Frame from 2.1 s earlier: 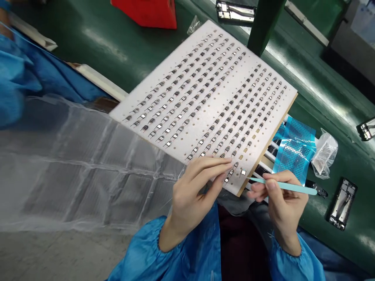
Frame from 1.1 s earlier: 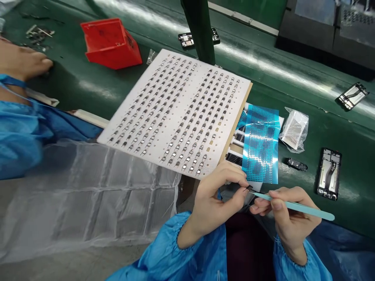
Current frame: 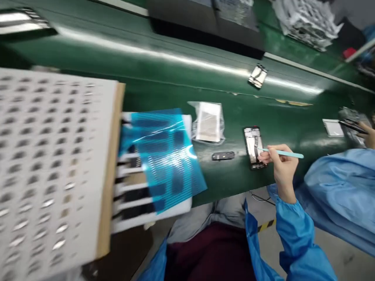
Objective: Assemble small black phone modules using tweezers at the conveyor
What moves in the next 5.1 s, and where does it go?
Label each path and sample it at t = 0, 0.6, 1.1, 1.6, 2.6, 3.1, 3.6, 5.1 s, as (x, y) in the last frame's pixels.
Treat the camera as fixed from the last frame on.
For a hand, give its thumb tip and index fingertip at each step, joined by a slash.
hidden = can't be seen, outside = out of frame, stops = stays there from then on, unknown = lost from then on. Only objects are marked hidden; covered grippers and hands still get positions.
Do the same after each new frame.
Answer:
light blue tweezers: (284, 153) (282, 141) (280, 139) (280, 139) (279, 140) (272, 139) (270, 137) (243, 138)
black phone frame with flex cable: (254, 148) (256, 147) (246, 160) (247, 161) (246, 164) stops
right hand: (268, 147)/(268, 149) (274, 135)/(270, 140) (270, 134)/(268, 139) (269, 135)/(266, 139) (270, 136)/(266, 139) (262, 137)/(259, 141) (259, 135)/(257, 140) (229, 141)/(227, 139)

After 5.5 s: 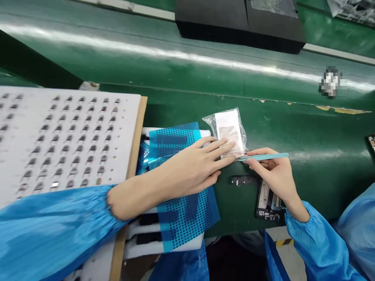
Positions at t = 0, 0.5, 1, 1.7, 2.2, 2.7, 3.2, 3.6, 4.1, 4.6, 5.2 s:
light blue tweezers: (264, 157) (270, 151) (269, 148) (268, 147) (297, 156) (305, 166) (305, 165) (306, 167) (304, 171) (303, 174) (301, 175)
black phone frame with flex cable: (270, 197) (270, 197) (270, 197) (270, 197) (270, 197) (269, 188) (272, 187) (271, 188) (272, 188) (270, 189) (268, 190)
left hand: (220, 170)/(237, 159) (220, 177)/(242, 162) (228, 176)/(243, 156) (228, 177)/(243, 157) (231, 177)/(239, 160) (259, 174)/(268, 163) (264, 171)/(270, 160) (262, 168)/(269, 159) stops
right hand: (246, 160)/(248, 156) (250, 151)/(253, 149) (251, 149)/(254, 149) (250, 148)/(253, 149) (278, 154)/(280, 155) (289, 160)/(289, 161) (289, 160)/(287, 161) (291, 162)/(289, 162) (286, 165)/(285, 165) (287, 167)/(284, 167) (287, 168)/(284, 168)

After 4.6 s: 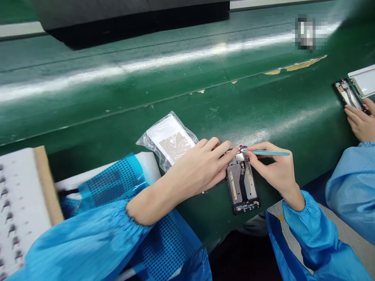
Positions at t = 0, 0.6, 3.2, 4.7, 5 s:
light blue tweezers: (267, 153) (265, 155) (189, 28) (273, 190) (284, 258)
black phone frame with flex cable: (242, 180) (243, 181) (191, 47) stops
blue dotted adhesive sheet: (120, 191) (120, 191) (120, 191) outside outside
left hand: (227, 163)/(235, 148) (227, 161)/(236, 150) outside outside outside
right hand: (249, 152)/(246, 154) (250, 154)/(246, 155) (173, 17)/(185, 36) (252, 193)/(251, 184) (250, 246)/(249, 234)

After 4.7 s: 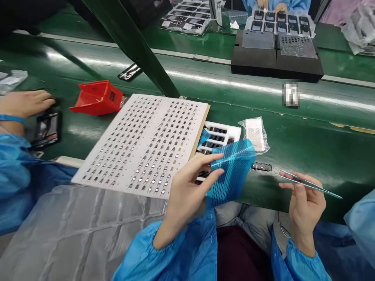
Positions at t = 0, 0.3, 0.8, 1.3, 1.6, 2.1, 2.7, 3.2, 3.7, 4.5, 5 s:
light blue tweezers: (309, 185) (317, 194) (305, 205) (306, 202) (304, 205) (300, 202) (299, 215) (298, 215) (299, 181) (293, 174) (293, 174)
blue dotted adhesive sheet: (230, 171) (258, 199) (260, 209) (256, 214) (256, 215) (252, 219) (247, 206) (246, 206) (255, 195) stops
left hand: (220, 169)/(223, 157) (242, 197)/(250, 190) (261, 205)/(264, 202) (259, 198)/(258, 198) (259, 200)/(260, 198) (260, 207)/(264, 205) (258, 203)/(262, 203) (258, 202)/(263, 205) (258, 189)/(264, 191) (258, 176)/(263, 177) (259, 176)/(264, 177)
right hand: (293, 180)/(293, 176) (297, 186)/(301, 178) (288, 197)/(291, 190) (289, 198)/(289, 190) (286, 203)/(289, 194) (285, 202)/(286, 197) (268, 212)/(274, 203) (268, 212)/(273, 205) (279, 177)/(282, 177) (275, 173)/(277, 167) (275, 172)/(277, 168)

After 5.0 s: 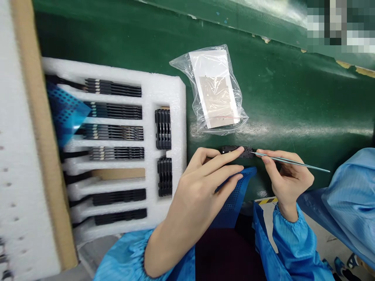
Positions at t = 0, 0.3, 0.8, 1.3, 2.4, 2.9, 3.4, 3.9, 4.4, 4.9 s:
light blue tweezers: (290, 162) (291, 163) (334, 165) (263, 147) (278, 165) (277, 170) (287, 190) (285, 192) (285, 192) (292, 181)
blue dotted adhesive sheet: (233, 195) (233, 195) (235, 197) (228, 198) (228, 198) (227, 199) (226, 203) (226, 203) (226, 204) (229, 201)
oblong black phone module: (238, 151) (238, 151) (239, 152) (235, 153) (252, 137) stops
left hand: (238, 170)/(245, 169) (238, 171)/(246, 171) (238, 173)/(247, 173) (231, 166)/(239, 165) (234, 176)/(241, 176) (233, 177)/(239, 176) (235, 178)/(240, 176) stops
right hand: (261, 157)/(265, 153) (260, 157)/(266, 153) (296, 155)/(283, 154) (247, 149)/(248, 153) (280, 157)/(262, 164) (255, 184)/(259, 168) (251, 187)/(257, 182) (250, 186)/(254, 182) (249, 187)/(254, 182) (260, 177)/(267, 175)

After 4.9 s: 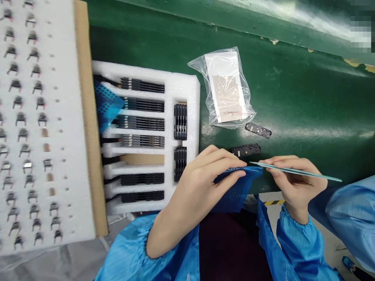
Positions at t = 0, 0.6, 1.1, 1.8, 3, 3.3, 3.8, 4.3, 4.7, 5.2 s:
light blue tweezers: (296, 172) (292, 158) (292, 158) (271, 148) (311, 170) (302, 162) (281, 163) (288, 178) (288, 181) (290, 178)
oblong black phone module: (246, 150) (245, 149) (245, 148) (243, 152) (258, 132) stops
left hand: (242, 169)/(248, 169) (244, 167)/(251, 166) (244, 168)/(251, 165) (237, 165)/(242, 163) (239, 169)/(245, 167) (236, 168)/(242, 167) (235, 167)/(239, 165) (235, 166)/(240, 165) stops
right hand: (265, 169)/(272, 165) (270, 154)/(273, 152) (269, 155)/(273, 152) (270, 155)/(255, 148) (301, 164)/(270, 163) (317, 152)/(278, 163) (266, 166)/(261, 159) (262, 178)/(270, 167) (260, 177)/(268, 170) (265, 175)/(276, 169)

